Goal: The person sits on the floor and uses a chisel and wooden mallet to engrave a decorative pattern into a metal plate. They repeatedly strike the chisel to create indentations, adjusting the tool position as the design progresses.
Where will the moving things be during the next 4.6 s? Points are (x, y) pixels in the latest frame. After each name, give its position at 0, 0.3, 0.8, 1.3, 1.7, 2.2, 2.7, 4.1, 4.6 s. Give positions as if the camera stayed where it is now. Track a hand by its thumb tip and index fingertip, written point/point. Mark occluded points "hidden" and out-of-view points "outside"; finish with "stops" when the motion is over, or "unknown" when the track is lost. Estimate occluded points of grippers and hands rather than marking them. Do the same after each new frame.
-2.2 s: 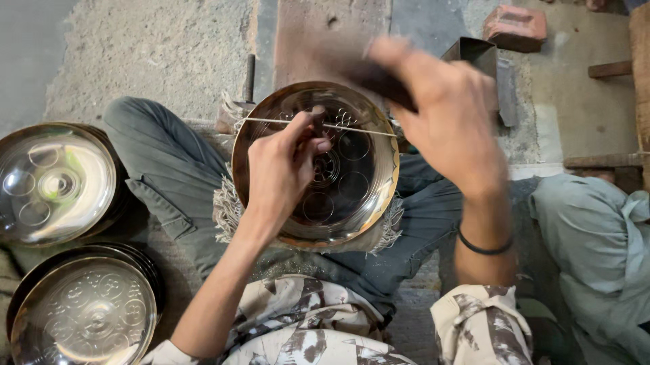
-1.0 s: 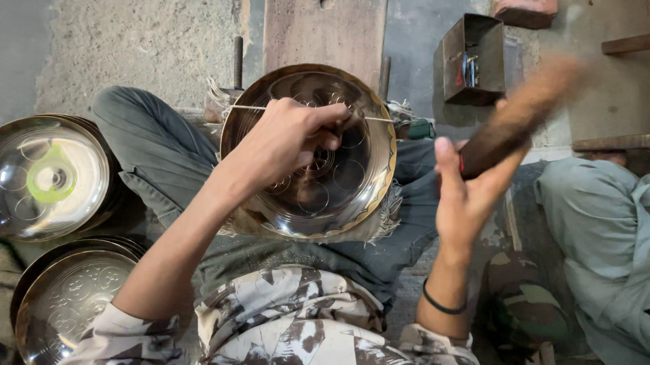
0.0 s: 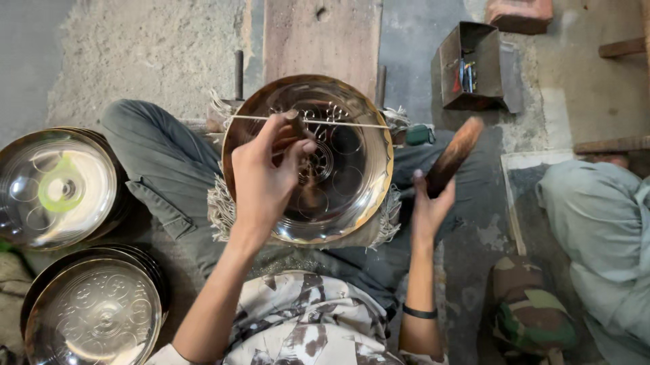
wooden mallet stick: (454, 156) (477, 88) (315, 46) (411, 55) (467, 147) (440, 182) (450, 207) (383, 64) (326, 97)
small metal chisel: (296, 126) (295, 120) (306, 122) (301, 120) (344, 135) (364, 172) (361, 177) (321, 122) (302, 128)
left hand: (300, 142)/(299, 114) (296, 141)/(293, 113) (308, 139)/(305, 122) (317, 138)/(303, 108) (337, 162)/(353, 139) (344, 170)/(374, 164) (338, 171)/(375, 170) (302, 147)/(314, 117) (295, 148)/(299, 129)
right hand: (417, 167)/(434, 161) (440, 119)/(463, 106) (346, 81)/(346, 27) (407, 92)/(427, 44) (427, 164)/(452, 151) (416, 199)/(445, 181) (418, 218)/(445, 191) (416, 121)/(379, 72) (400, 84)/(336, 48)

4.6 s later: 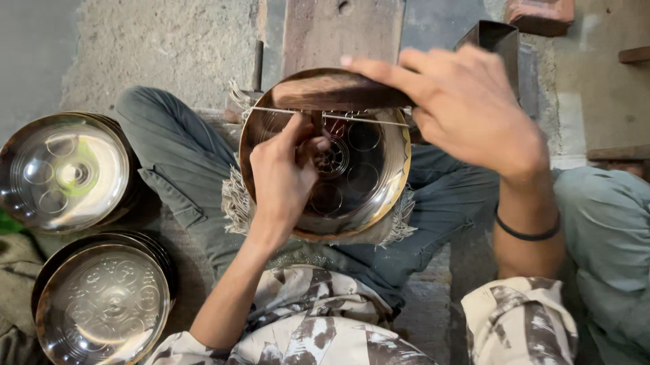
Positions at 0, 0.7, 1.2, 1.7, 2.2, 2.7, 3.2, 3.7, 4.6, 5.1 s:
wooden mallet stick: (343, 92) (354, 65) (433, 25) (326, 46) (353, 89) (394, 88) (479, 169) (550, 149) (411, 197) (435, 201)
small metal chisel: (316, 123) (320, 122) (318, 117) (314, 119) (308, 125) (308, 119) (347, 125) (362, 140) (376, 166) (355, 142)
left hand: (307, 143)/(312, 124) (328, 139)/(323, 115) (322, 139)/(319, 118) (320, 141)/(315, 118) (324, 138)/(316, 126) (324, 138)/(311, 109) (328, 151)/(352, 128) (319, 161)/(361, 134) (336, 167)/(365, 158) (310, 164)/(355, 145)
right hand: (419, 82)/(356, 42) (409, 87)/(372, 28) (448, 55)/(442, 0) (420, 67)/(353, 43) (444, 81)/(371, 37) (449, 108)/(422, 55) (435, 183)/(468, 170) (481, 162)/(531, 144) (413, 219)/(428, 187) (422, 220)/(454, 197)

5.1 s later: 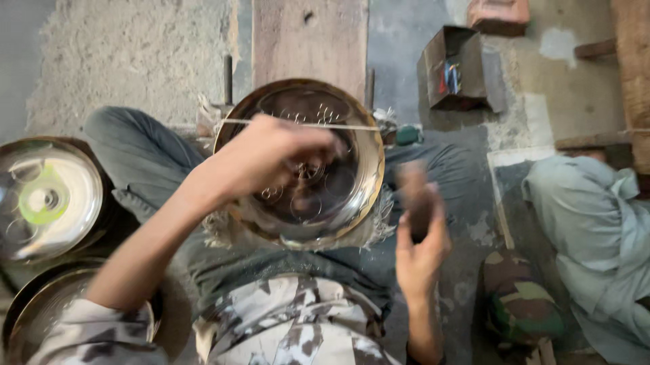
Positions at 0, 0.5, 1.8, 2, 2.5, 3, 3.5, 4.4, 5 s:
wooden mallet stick: (416, 200) (482, 135) (378, 128) (378, 134) (418, 183) (433, 193) (468, 213) (448, 186) (441, 160)
small metal chisel: (333, 148) (301, 127) (328, 131) (332, 133) (354, 160) (360, 168) (361, 179) (321, 130) (298, 144)
left hand: (290, 172)/(333, 150) (305, 148)/(303, 117) (297, 165)/(324, 135) (296, 168)/(328, 134) (309, 167)/(360, 151) (323, 173)/(360, 165) (326, 171)/(353, 176) (321, 156)/(326, 132) (303, 169)/(307, 139)
right hand: (406, 219)/(433, 195) (429, 156)/(452, 135) (407, 148)/(397, 98) (403, 150)/(413, 100) (402, 204)/(438, 169) (399, 214)/(453, 188) (410, 215)/(474, 200) (416, 208)/(452, 181) (412, 196)/(422, 188)

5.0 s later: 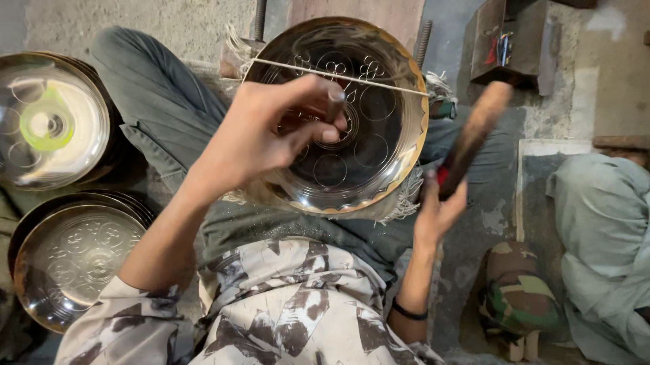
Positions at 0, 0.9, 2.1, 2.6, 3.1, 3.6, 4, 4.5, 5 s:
wooden mallet stick: (469, 140) (382, 191) (377, 180) (374, 194) (437, 181) (487, 139) (476, 115) (506, 105) (396, 119)
small metal chisel: (327, 101) (191, 129) (222, 131) (217, 142) (270, 124) (374, 125) (377, 131) (378, 135) (369, 140)
left hand: (328, 130)/(338, 97) (221, 136)/(197, 126) (248, 142)/(231, 125) (238, 151)/(224, 130) (293, 143)/(289, 119) (341, 146)/(369, 121) (347, 151)/(360, 131) (345, 150)/(361, 131) (340, 152)/(361, 133)
right hand: (430, 174)/(442, 167) (411, 218)/(413, 177) (406, 205)/(410, 163) (404, 218)/(403, 173) (445, 219)/(462, 173) (438, 208)/(496, 169) (448, 173)/(510, 149) (430, 165)/(455, 136) (418, 163)/(447, 133)

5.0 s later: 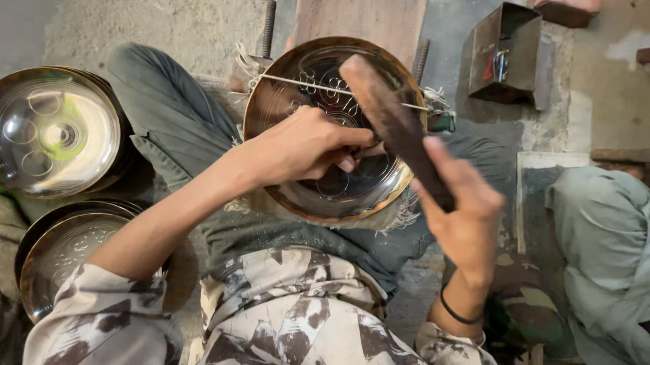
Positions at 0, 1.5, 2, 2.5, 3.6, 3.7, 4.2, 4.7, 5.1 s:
wooden mallet stick: (396, 130) (394, 143) (419, 137) (390, 122) (332, 76) (331, 73) (417, 56) (341, 67) (335, 56)
small metal chisel: (371, 150) (366, 158) (362, 154) (351, 137) (326, 128) (320, 130) (316, 123) (310, 122) (324, 125)
left hand: (342, 162)/(363, 143) (333, 159)/(372, 148) (319, 162)/(365, 143) (321, 156)/(345, 133) (314, 151)/(325, 123) (317, 150)/(322, 132) (322, 142)/(316, 121) (313, 142)/(308, 119) (313, 147)/(323, 118)
right hand: (418, 172)/(446, 144) (417, 187)/(440, 151) (423, 179)/(458, 147) (425, 163)/(444, 106) (391, 120)/(360, 53) (398, 132)/(355, 70) (396, 112)/(438, 50) (385, 107)/(362, 45) (395, 123)/(368, 48)

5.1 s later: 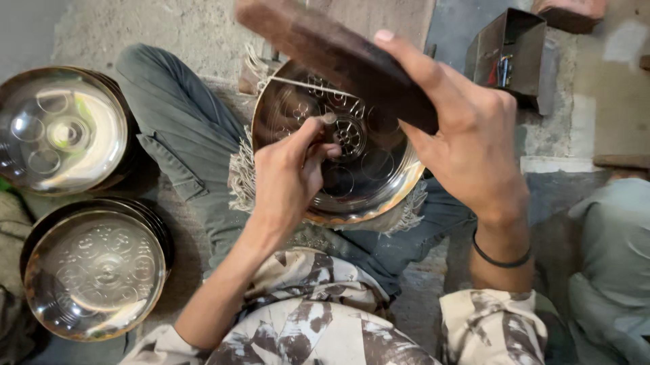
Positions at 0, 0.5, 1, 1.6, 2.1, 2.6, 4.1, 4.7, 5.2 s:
wooden mallet stick: (340, 59) (381, 123) (391, 135) (541, 138) (428, 156) (459, 154) (330, 147) (477, 85) (370, 87)
small metal chisel: (328, 128) (348, 139) (364, 148) (343, 137) (351, 158) (358, 169) (289, 163) (330, 147) (328, 145)
left hand: (316, 149)/(327, 120) (332, 154)/(360, 123) (324, 164)/(364, 136) (323, 157)/(344, 134) (306, 175)/(344, 154) (309, 181)/(356, 164) (294, 166)/(306, 144) (303, 172)/(323, 153) (312, 167)/(320, 153)
right hand: (399, 126)/(373, 51) (418, 151)/(425, 98) (416, 167)/(438, 123) (445, 193)/(515, 172) (421, 201)/(465, 167) (393, 210)/(428, 173) (377, 188)/(352, 129) (418, 150)/(485, 91) (380, 141)/(397, 62)

